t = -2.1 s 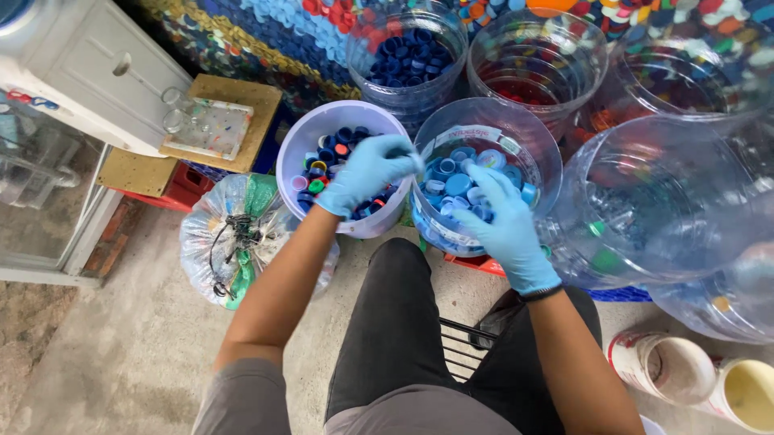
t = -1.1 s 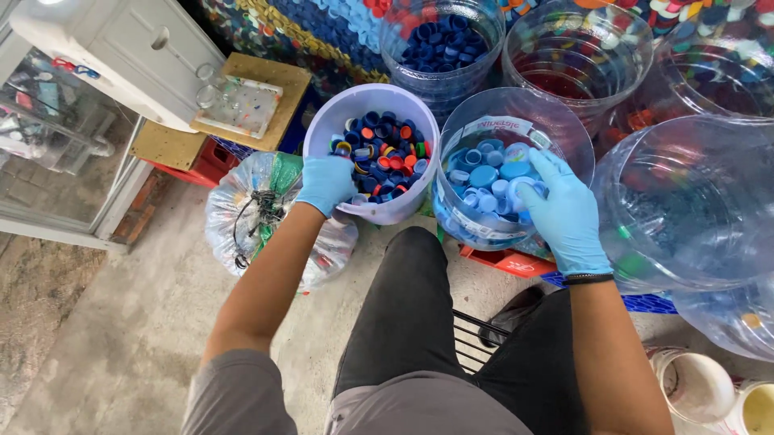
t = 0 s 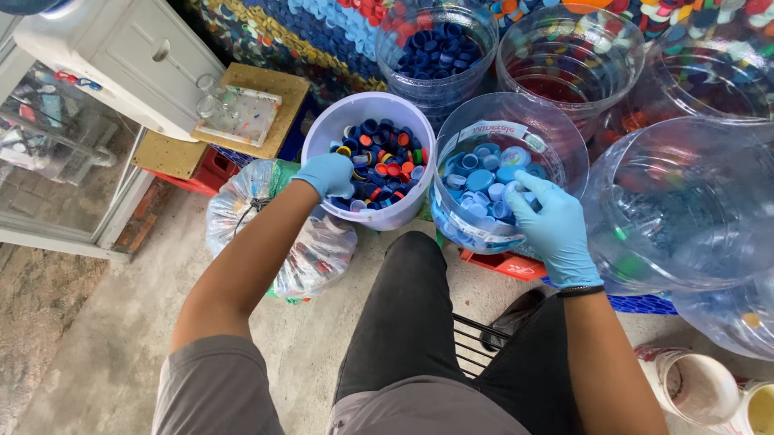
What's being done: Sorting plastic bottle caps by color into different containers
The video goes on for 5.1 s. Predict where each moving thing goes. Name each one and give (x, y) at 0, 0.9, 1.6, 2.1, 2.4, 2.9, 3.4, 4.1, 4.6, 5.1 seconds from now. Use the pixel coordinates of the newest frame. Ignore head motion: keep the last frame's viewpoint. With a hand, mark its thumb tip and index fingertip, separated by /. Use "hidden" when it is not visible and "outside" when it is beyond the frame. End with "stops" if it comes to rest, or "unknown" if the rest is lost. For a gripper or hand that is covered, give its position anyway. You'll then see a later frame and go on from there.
small bunch of red bottle caps: hidden (533, 156) (568, 82) hidden hidden hidden hidden hidden hidden hidden
red bottle cap: hidden hidden hidden hidden hidden hidden (397, 156) (525, 143) hidden hidden
left hand: (348, 189)/(346, 184) (496, 164)/(505, 107) (377, 195)/(376, 173) (391, 164)/(394, 153) (398, 175)/(396, 165) (408, 179)/(400, 175) (405, 166)/(395, 160) (472, 151)/(475, 112) (364, 195)/(361, 190) (374, 183)/(373, 175)
right hand: (511, 189)/(519, 165) (561, 127)/(538, 125) (659, 12)/outside (589, 75)/(568, 66) (557, 145)/(542, 128) (558, 185)/(546, 169) (558, 186)/(548, 169) (555, 119)/(529, 117) (657, 26)/(616, 58) (531, 122)/(522, 103)

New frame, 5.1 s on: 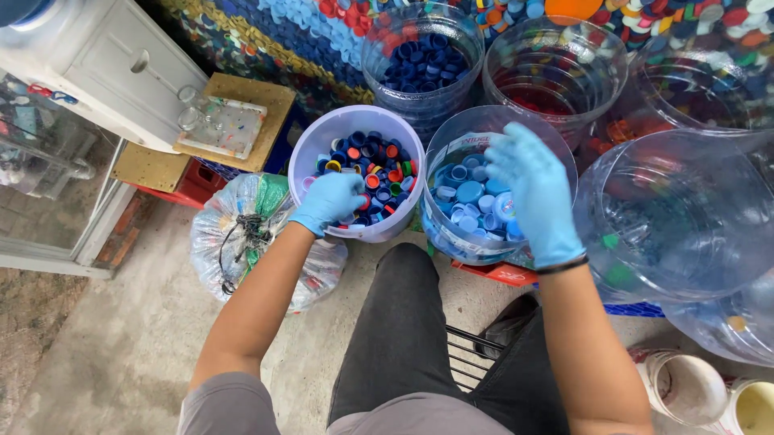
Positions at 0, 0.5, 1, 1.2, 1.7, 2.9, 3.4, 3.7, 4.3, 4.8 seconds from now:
red bottle cap: (364, 202) (454, 185) (548, 79) hidden hidden hidden hidden hidden hidden hidden
left hand: (363, 199)/(361, 191) (450, 179)/(451, 157) (353, 162)/(355, 154) (360, 178)/(365, 167) (381, 176)/(384, 174) (390, 176)/(388, 170) (391, 177)/(394, 167) (397, 177)/(395, 169) (395, 163)/(389, 145) (472, 185)/(473, 162)
right hand: (518, 142)/(508, 123) (443, 197)/(448, 163) (537, 84)/(578, 71) (568, 71)/(583, 70) (531, 148)/(536, 124) (492, 172)/(486, 153) (499, 172)/(492, 154) (502, 171)/(495, 155) (500, 176)/(498, 157) (457, 173)/(462, 154)

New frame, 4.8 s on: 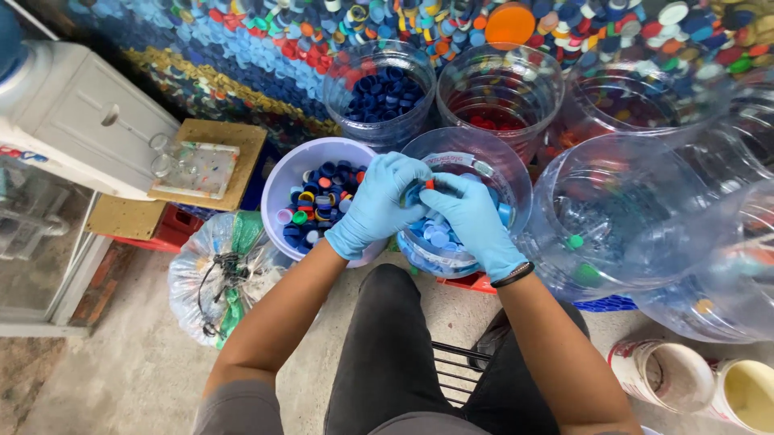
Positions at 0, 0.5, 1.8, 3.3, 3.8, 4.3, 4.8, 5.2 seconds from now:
orange bottle cap: (429, 184) (622, 77) hidden hidden hidden hidden hidden hidden
left hand: (433, 201)/(430, 180) (360, 181)/(357, 160) (411, 195)/(419, 186) (332, 198)/(336, 184) (336, 193)/(331, 197) (338, 196)/(347, 180) (343, 192)/(339, 168) (345, 190)/(344, 175)
right hand: (417, 191)/(421, 174) (608, 88)/(617, 81) (411, 210)/(417, 171) (560, 134)/(568, 103) (534, 157)/(539, 129) (517, 174)/(521, 146) (495, 184)/(504, 152) (497, 186)/(501, 156)

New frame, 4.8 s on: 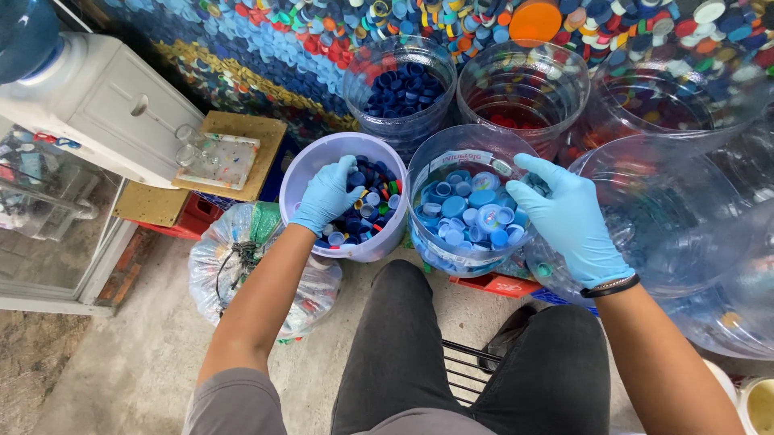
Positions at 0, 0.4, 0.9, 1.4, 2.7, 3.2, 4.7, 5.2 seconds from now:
left hand: (359, 188)/(355, 164) (360, 186)/(360, 171) (363, 185)/(366, 180) (362, 175)/(367, 179) (372, 176)/(370, 173) (317, 202)/(320, 190) (365, 191)/(367, 173) (368, 160)/(358, 145)
right hand: (511, 184)/(521, 152) (512, 186)/(518, 156) (507, 184)/(514, 156) (508, 192)/(515, 164) (620, 111)/(630, 111) (593, 127)/(601, 106) (488, 253)/(490, 226) (479, 224)/(482, 200)

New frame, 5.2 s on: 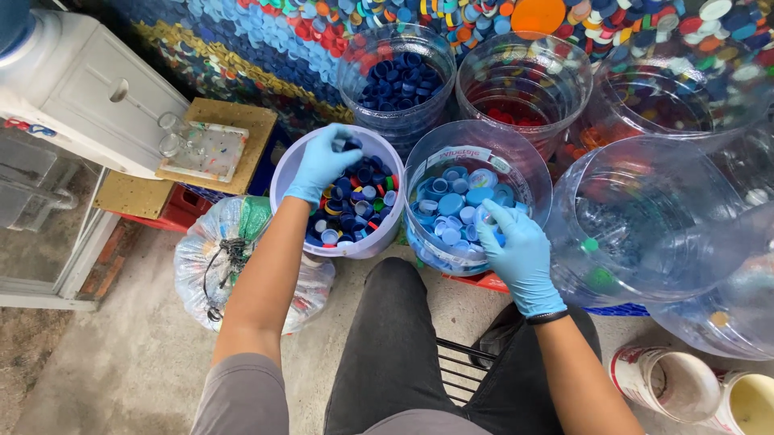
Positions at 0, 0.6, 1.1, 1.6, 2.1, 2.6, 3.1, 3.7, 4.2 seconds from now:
bunch of dark blue bottle caps: (347, 145) (363, 81) hidden hidden hidden hidden hidden hidden hidden
bunch of dark blue bottle caps: hidden hidden hidden (338, 159) (346, 182) (380, 97) hidden hidden hidden
left hand: (364, 154)/(353, 138) (377, 80)/(377, 70) (345, 177)/(344, 154) (347, 165)/(343, 152) (355, 188)/(355, 167) (331, 180)/(326, 153) (353, 195)/(354, 174) (337, 199)/(330, 181) (327, 180)/(325, 171)
right hand: (480, 224)/(483, 200) (477, 240)/(484, 227) (474, 279)/(479, 258) (402, 280)/(402, 252) (353, 150)/(344, 147) (381, 74)/(389, 69) (345, 130)/(341, 119) (366, 188)/(346, 175) (344, 186)/(344, 183)

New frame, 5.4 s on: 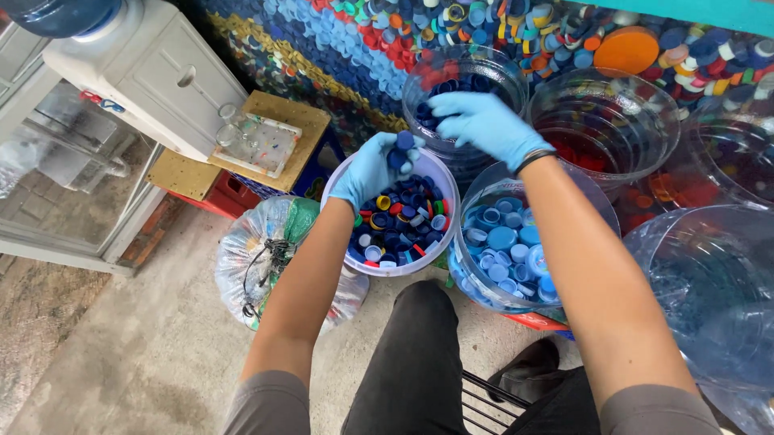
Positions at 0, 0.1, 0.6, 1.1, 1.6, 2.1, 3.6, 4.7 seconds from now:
bunch of dark blue bottle caps: (400, 150) (406, 147) (410, 146) (483, 86) hidden hidden hidden hidden
left hand: (401, 133)/(413, 144) (404, 128)/(416, 137) (387, 93)/(420, 113) (395, 203)/(408, 174) (401, 187)/(398, 180) (406, 143)/(404, 146) (409, 151)/(409, 143) (402, 146)/(404, 138)
right hand: (439, 129)/(430, 96) (414, 161)/(404, 116) (401, 157)/(398, 135) (475, 96)/(486, 69) (441, 138)/(436, 121) (405, 168)/(398, 147) (404, 174)/(398, 128) (450, 108)/(450, 93)

